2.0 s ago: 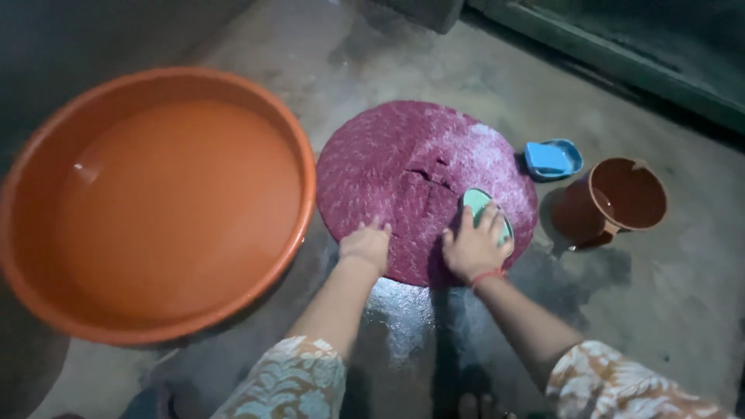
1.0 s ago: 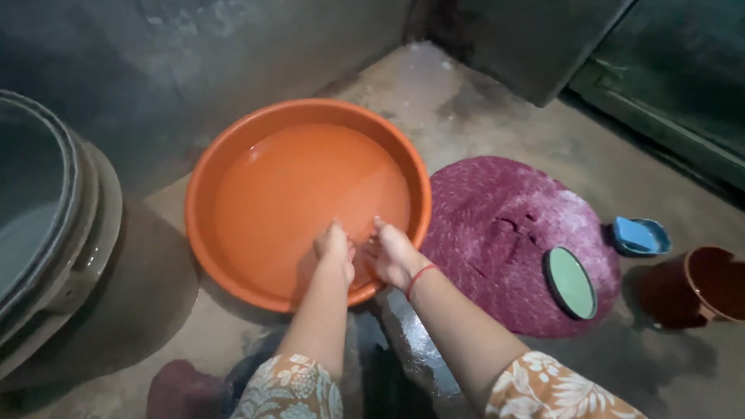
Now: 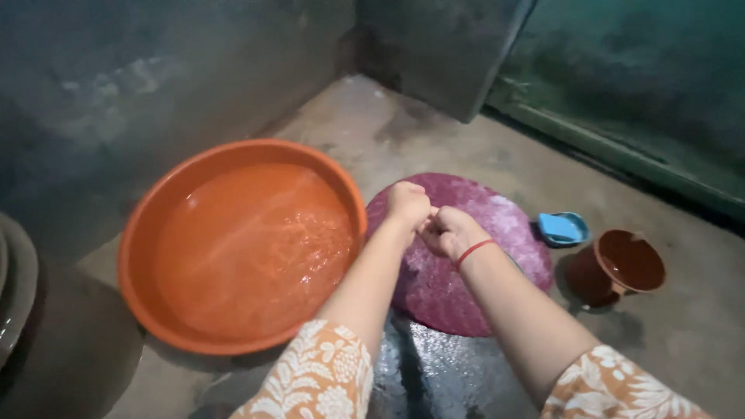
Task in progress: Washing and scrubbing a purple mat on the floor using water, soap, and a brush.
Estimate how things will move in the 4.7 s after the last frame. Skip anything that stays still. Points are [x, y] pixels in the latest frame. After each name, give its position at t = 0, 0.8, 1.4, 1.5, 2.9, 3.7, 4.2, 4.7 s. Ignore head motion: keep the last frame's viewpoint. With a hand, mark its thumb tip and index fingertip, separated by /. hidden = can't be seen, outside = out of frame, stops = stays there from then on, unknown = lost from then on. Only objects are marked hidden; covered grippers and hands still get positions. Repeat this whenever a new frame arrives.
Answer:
green oval scrub brush: [507, 287] [507, 287] [507, 287] [507, 287] [507, 287] [507, 287] [507, 287] [490, 282]
left hand: [425, 197]/[427, 189] [507, 244]/[507, 234] [463, 247]/[471, 239] [470, 252]/[469, 246] [487, 257]/[511, 233] [484, 239]/[502, 218] [450, 262]/[463, 242] [431, 276]/[445, 265]
right hand: [427, 217]/[420, 206] [586, 227]/[558, 219] [559, 243]/[523, 232] [570, 247]/[535, 236] [557, 273]/[536, 244] [527, 247]/[522, 218] [505, 254]/[500, 231] [485, 296]/[491, 257]

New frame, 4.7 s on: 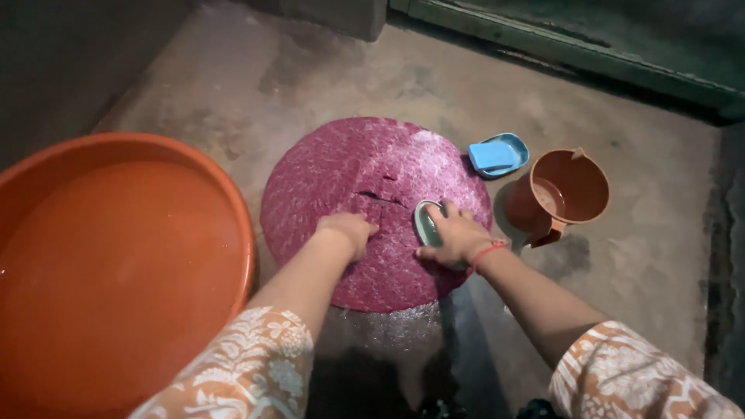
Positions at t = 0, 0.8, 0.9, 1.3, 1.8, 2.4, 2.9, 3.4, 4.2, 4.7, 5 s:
green oval scrub brush: [435, 229] [468, 228] [466, 230] [453, 233] [412, 243] [421, 262] [455, 242] [432, 266] [453, 231] stops
round purple mat: [376, 213] [376, 220] [376, 221] [373, 220] [375, 218] [373, 222] [373, 222] [373, 225] [384, 217] [380, 232] [379, 231]
left hand: [359, 247]/[376, 228] [356, 253]/[373, 241] [356, 258]/[373, 244] [348, 260]/[371, 243] [349, 261]/[372, 240] [357, 257]/[372, 246] [356, 263]/[372, 244] [349, 270]/[368, 249] [368, 291]/[362, 260] [359, 308]/[369, 248] [361, 307]/[369, 240]
right hand: [424, 255]/[425, 208] [444, 243]/[464, 213] [448, 251]/[460, 212] [435, 253]/[446, 214] [402, 270]/[403, 234] [419, 287]/[417, 249] [448, 264]/[449, 231] [420, 293]/[450, 248] [440, 256]/[470, 213] [439, 255]/[475, 225] [431, 258]/[462, 221]

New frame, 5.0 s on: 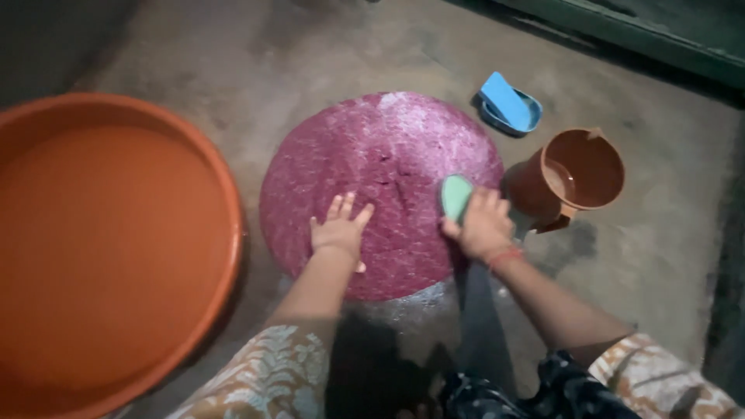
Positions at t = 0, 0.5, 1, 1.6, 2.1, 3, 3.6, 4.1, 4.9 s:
green oval scrub brush: [459, 201] [433, 215] [419, 235] [435, 219] [442, 204] [395, 228] [444, 196] [475, 190] [432, 206]
left hand: [361, 273]/[371, 204] [365, 235]/[376, 209] [358, 234]/[373, 207] [358, 229]/[373, 206] [349, 238]/[368, 205] [351, 236]/[368, 202] [350, 242]/[367, 205] [355, 235]/[375, 205] [346, 253]/[365, 205]
right hand: [436, 225]/[471, 187] [422, 243]/[443, 186] [425, 252]/[440, 197] [421, 247]/[447, 196] [435, 232]/[463, 186] [411, 248]/[422, 193] [432, 221]/[464, 177] [446, 213]/[479, 182] [422, 236]/[444, 185]

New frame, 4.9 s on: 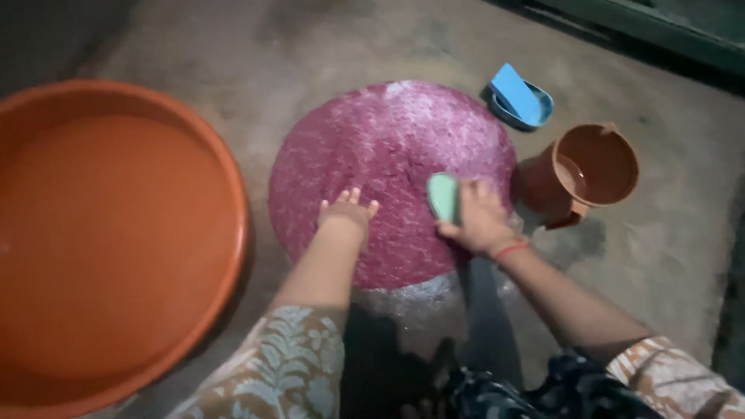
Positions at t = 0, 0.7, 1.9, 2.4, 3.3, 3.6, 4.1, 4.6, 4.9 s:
green oval scrub brush: [446, 201] [405, 215] [430, 210] [435, 211] [430, 218] [423, 219] [411, 230] [440, 206] [441, 203]
left hand: [357, 247]/[377, 199] [353, 252]/[376, 202] [350, 249]/[374, 202] [354, 250]/[377, 202] [349, 248]/[375, 202] [349, 249]/[376, 204] [351, 245]/[376, 202] [354, 244]/[374, 202] [355, 250]/[368, 229]
right hand: [435, 232]/[459, 181] [401, 245]/[428, 194] [424, 233]/[450, 187] [429, 238]/[458, 193] [425, 253]/[450, 197] [430, 239]/[460, 191] [417, 249]/[438, 193] [435, 232]/[466, 184] [435, 235]/[462, 183]

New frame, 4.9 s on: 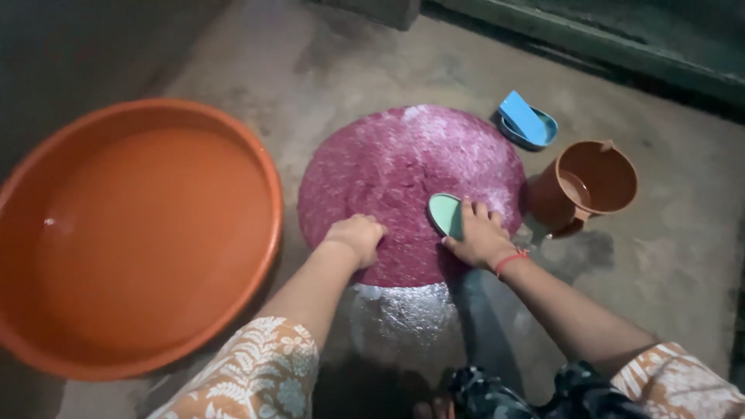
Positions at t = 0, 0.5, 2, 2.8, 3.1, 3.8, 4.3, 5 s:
left hand: [370, 254]/[382, 237] [304, 202]/[332, 172] [176, 206]/[186, 212] [222, 184]/[201, 189] [263, 156]/[241, 152] [344, 112]/[357, 116] [343, 110]/[349, 106] [348, 112]/[355, 109]
right hand: [444, 243]/[468, 196] [352, 219]/[359, 166] [202, 193]/[204, 203] [201, 170]/[202, 169] [250, 144]/[252, 143] [349, 103]/[354, 116] [371, 114]/[362, 116] [399, 104]/[388, 104]

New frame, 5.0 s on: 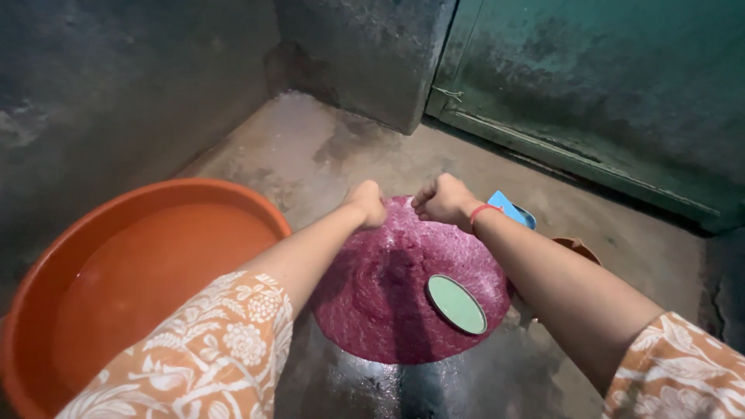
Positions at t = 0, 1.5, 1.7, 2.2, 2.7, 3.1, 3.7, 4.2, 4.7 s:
left hand: [378, 210]/[383, 207] [257, 266]/[262, 254] [226, 282]/[223, 274] [244, 287]/[243, 293] [272, 235]/[261, 245] [333, 199]/[323, 207] [372, 168]/[379, 175] [377, 171]/[387, 167] [389, 171]/[388, 164]
right hand: [424, 208]/[414, 207] [266, 254]/[263, 250] [246, 269]/[245, 266] [242, 276]/[239, 281] [273, 228]/[275, 233] [343, 208]/[350, 200] [391, 167]/[390, 172] [433, 160]/[423, 163] [407, 158]/[400, 151]

